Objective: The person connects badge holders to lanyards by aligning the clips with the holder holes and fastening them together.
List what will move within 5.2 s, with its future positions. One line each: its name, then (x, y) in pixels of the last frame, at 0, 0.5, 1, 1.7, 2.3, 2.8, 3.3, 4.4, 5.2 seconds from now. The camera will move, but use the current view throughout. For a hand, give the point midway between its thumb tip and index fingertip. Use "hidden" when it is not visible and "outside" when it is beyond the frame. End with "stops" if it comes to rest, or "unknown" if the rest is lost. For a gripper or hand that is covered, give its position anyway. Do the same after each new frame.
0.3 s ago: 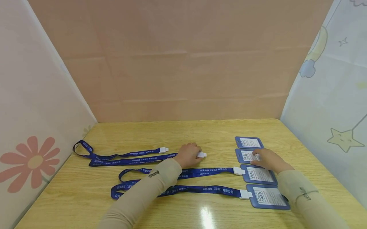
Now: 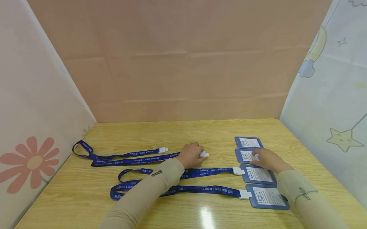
blue lanyard with white clip: (146, 160) (149, 161) (152, 161) (154, 161) (156, 161) (158, 160) (161, 160) (165, 159) (167, 159)
left hand: (207, 156) (210, 157) (214, 156) (216, 156) (217, 156) (220, 156) (222, 156) (227, 157) (229, 158)

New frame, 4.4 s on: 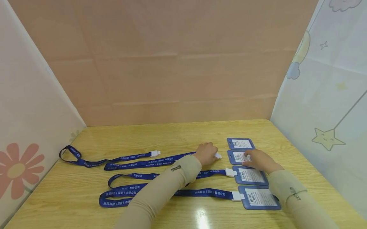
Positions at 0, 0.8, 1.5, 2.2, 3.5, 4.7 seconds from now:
blue lanyard with white clip: (157, 162) (160, 162) (161, 162) (165, 161) (165, 161) hidden

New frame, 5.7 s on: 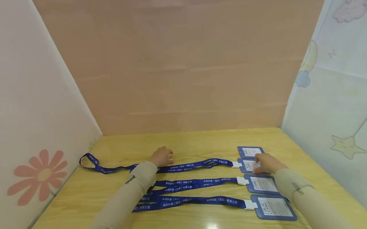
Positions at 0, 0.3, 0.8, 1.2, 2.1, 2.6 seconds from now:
left hand: (176, 160) (170, 163) (168, 161) (167, 158) (169, 154) (173, 152)
right hand: (259, 170) (260, 170) (260, 168) (261, 165) (260, 157) (257, 154)

